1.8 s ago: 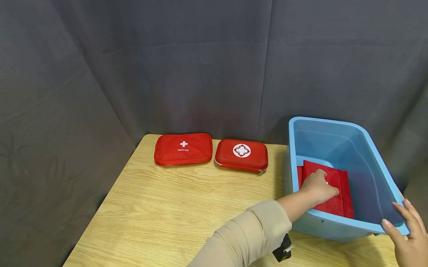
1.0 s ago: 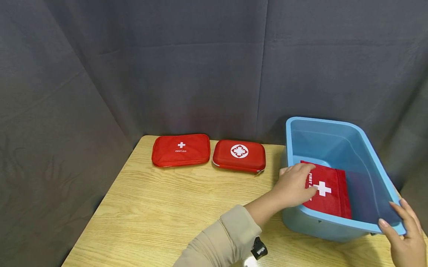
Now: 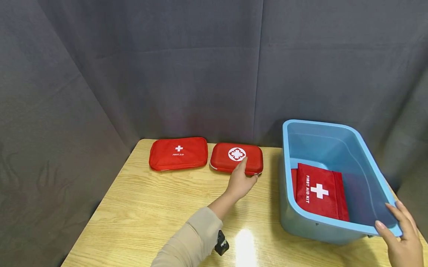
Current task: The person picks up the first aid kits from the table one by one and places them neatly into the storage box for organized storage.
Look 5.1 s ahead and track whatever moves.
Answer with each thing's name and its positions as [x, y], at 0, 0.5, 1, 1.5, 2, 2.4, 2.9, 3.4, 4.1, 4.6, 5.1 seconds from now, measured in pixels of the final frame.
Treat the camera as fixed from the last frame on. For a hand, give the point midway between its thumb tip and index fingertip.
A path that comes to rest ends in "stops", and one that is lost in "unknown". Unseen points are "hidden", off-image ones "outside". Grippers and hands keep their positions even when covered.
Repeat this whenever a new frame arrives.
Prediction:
left hand: [250, 163] [231, 167] [223, 169] [220, 168] [219, 168] [221, 165] [218, 164] unknown

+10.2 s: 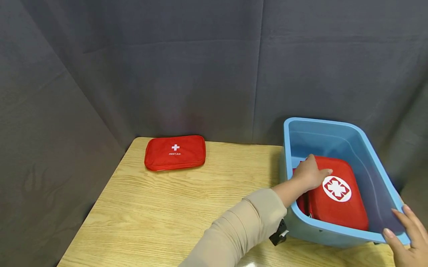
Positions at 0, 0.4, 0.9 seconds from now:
left hand: [317, 162] [305, 151] [273, 145]

